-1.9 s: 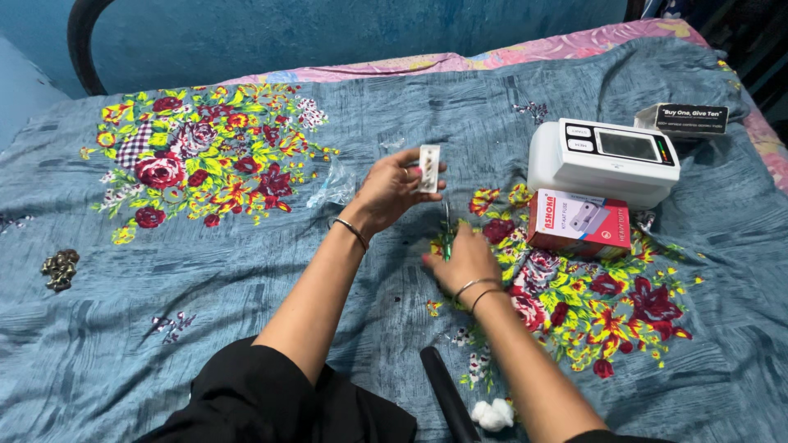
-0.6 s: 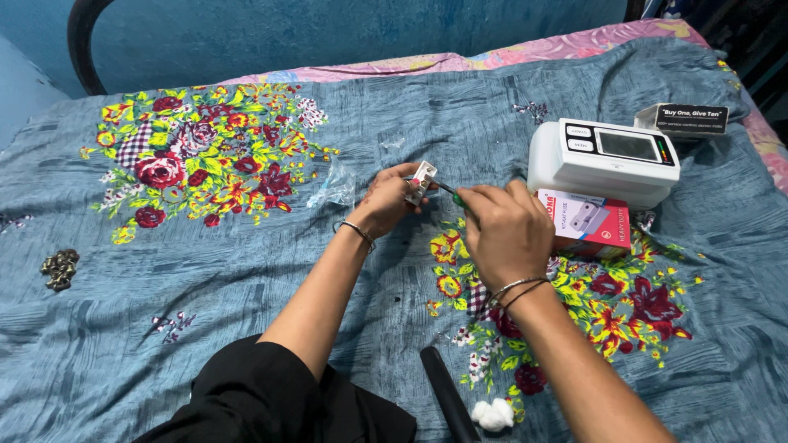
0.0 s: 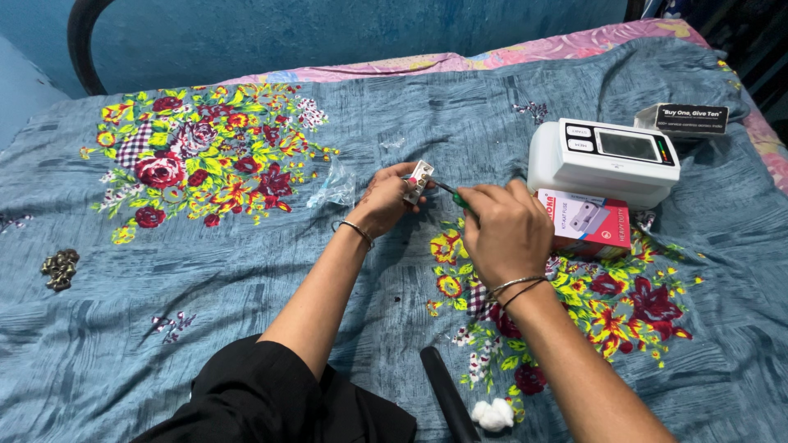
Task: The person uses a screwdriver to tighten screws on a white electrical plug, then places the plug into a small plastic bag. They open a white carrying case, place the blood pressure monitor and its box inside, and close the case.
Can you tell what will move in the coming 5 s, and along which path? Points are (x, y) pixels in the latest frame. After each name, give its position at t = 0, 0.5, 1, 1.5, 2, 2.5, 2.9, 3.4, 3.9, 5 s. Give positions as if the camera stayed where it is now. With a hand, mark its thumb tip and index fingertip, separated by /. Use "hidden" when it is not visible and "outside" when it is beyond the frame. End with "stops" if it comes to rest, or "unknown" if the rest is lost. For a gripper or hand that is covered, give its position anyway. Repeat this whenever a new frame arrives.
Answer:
small white electrical plug: (419, 181) (419, 181) (419, 180) (423, 168) (422, 166) (418, 160) (421, 162) (416, 161) (414, 162) (427, 162)
green-handled screwdriver: (457, 197) (458, 198) (448, 201) (455, 202) (456, 196) (451, 196) (457, 196) (456, 193) (455, 193) (437, 230)
left hand: (415, 183)/(426, 166) (414, 185)/(427, 168) (420, 177)/(429, 170) (419, 172)/(430, 160) (422, 165)/(430, 159) (417, 160)/(426, 150) (416, 163)/(429, 151) (411, 161)/(426, 150) (410, 161)/(426, 147) (420, 165)/(433, 143)
right hand: (468, 210)/(459, 190) (468, 210)/(461, 191) (453, 214)/(453, 196) (452, 208)/(467, 192) (448, 204)/(462, 200) (456, 192)/(463, 186) (457, 205)/(467, 180) (463, 205)/(474, 190) (455, 200)/(467, 190) (437, 169)/(443, 167)

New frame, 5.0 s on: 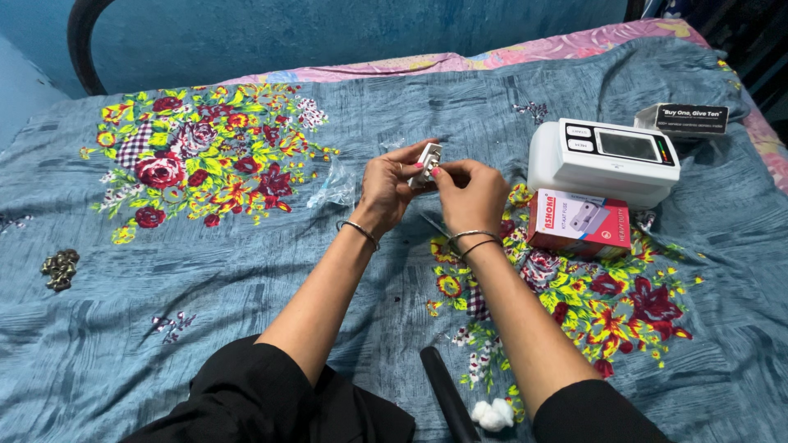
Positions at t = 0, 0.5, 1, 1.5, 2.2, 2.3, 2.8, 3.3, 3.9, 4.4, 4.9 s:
small white electrical plug: (427, 162) (431, 158) (436, 161) (439, 160) (443, 159) (443, 161) (446, 184) (419, 216) (467, 243) (478, 230) (480, 231)
left hand: (420, 165)/(434, 143) (424, 162)/(438, 137) (432, 165)/(445, 141) (429, 165)/(443, 141) (434, 169)/(443, 140) (434, 172)/(445, 141) (433, 202)/(446, 174) (417, 229)/(422, 199) (464, 259)/(471, 229) (473, 238)/(477, 214) (477, 239)/(479, 218)
right hand: (438, 169)/(444, 167) (443, 164)/(451, 167) (450, 162)/(458, 162) (453, 164)/(462, 170) (453, 164)/(459, 163) (453, 164)/(459, 163) (466, 190)/(459, 189) (431, 223)/(440, 220) (485, 253)/(483, 249) (500, 230)/(495, 223) (496, 237)/(492, 233)

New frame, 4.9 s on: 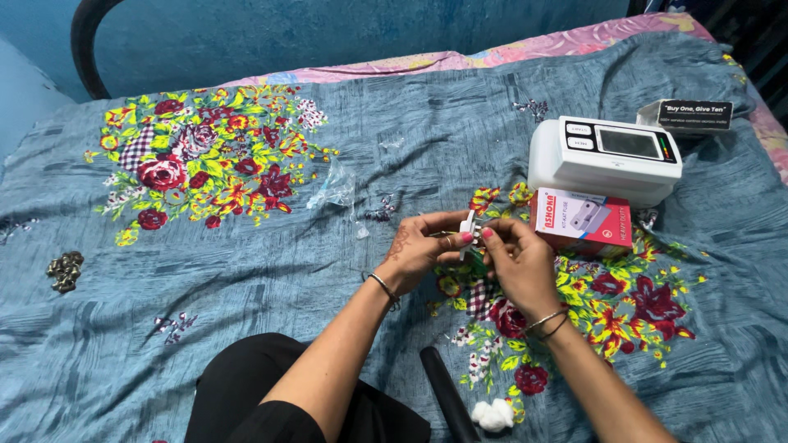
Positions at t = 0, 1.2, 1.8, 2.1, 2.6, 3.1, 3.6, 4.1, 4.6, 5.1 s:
small white electrical plug: (470, 229) (410, 208) (411, 209) (411, 209) (411, 209) (410, 209) stops
green-handled screwdriver: (474, 257) (470, 229) (474, 226) (474, 226) (474, 226) (471, 229) (478, 221) (469, 228) (469, 229) (462, 233)
left hand: (467, 236)/(470, 216) (409, 205)/(410, 193) (413, 205)/(415, 196) (413, 205)/(415, 197) (412, 204)/(414, 195) (410, 202)/(414, 195) (402, 193)/(412, 187) (402, 196)/(413, 190) stops
right hand: (486, 234)/(483, 231) (492, 245)/(494, 225) (496, 243)/(497, 223) (497, 245)/(497, 223) (497, 244)/(498, 223) (491, 247)/(492, 225) (497, 241)/(497, 217) (486, 247)/(486, 225) (487, 248)/(486, 225) (479, 255)/(479, 229)

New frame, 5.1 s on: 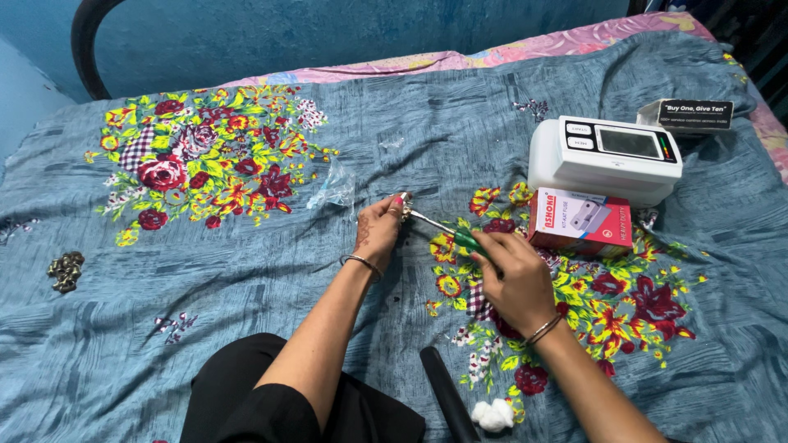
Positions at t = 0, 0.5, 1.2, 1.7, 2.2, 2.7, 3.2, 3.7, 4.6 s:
small white electrical plug: (404, 207) (403, 205) (403, 208) (396, 202) (451, 247) (465, 250) stops
left hand: (401, 200)/(409, 196) (401, 198)/(408, 195) (402, 204)/(409, 200) (396, 199)/(389, 187) (453, 232)/(449, 229) (454, 232)/(460, 227) (447, 237)/(454, 232) (460, 236)/(462, 234) (452, 233)/(457, 231)
right hand: (476, 256)/(476, 230) (469, 258)/(470, 235) (469, 264)/(468, 240) (480, 254)/(482, 230) (454, 258)/(465, 228) (469, 250)/(465, 238) (464, 259)/(460, 237) (471, 252)/(465, 240) (471, 258)/(463, 238)

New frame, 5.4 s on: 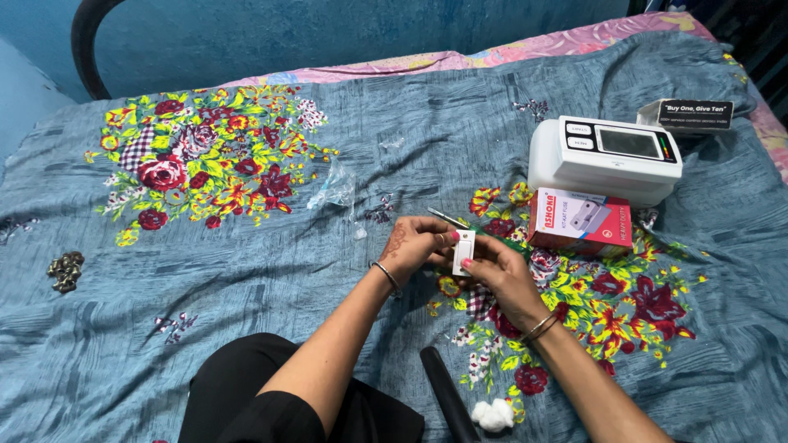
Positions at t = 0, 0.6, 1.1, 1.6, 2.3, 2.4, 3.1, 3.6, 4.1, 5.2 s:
right hand: (468, 261)/(461, 240) (466, 260)/(459, 241) (466, 261)/(459, 242) (472, 254)/(461, 246) (469, 259)/(460, 242) (472, 256)/(460, 242) (474, 248)/(460, 242) (479, 244)/(464, 241) (476, 254)/(460, 240) (471, 258)/(460, 239)

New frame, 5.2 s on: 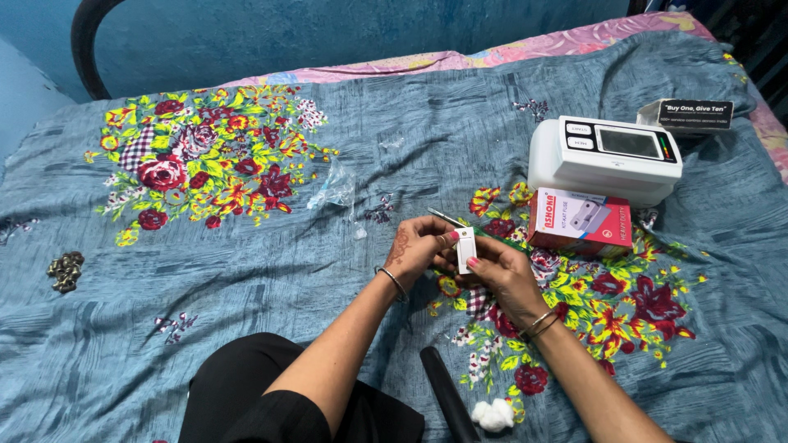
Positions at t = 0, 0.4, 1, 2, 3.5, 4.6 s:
left hand: (455, 233)/(456, 235) (458, 236)/(457, 232) (460, 239)/(457, 234) (459, 241)/(455, 238) (333, 184)/(308, 159) (347, 208)/(337, 202)

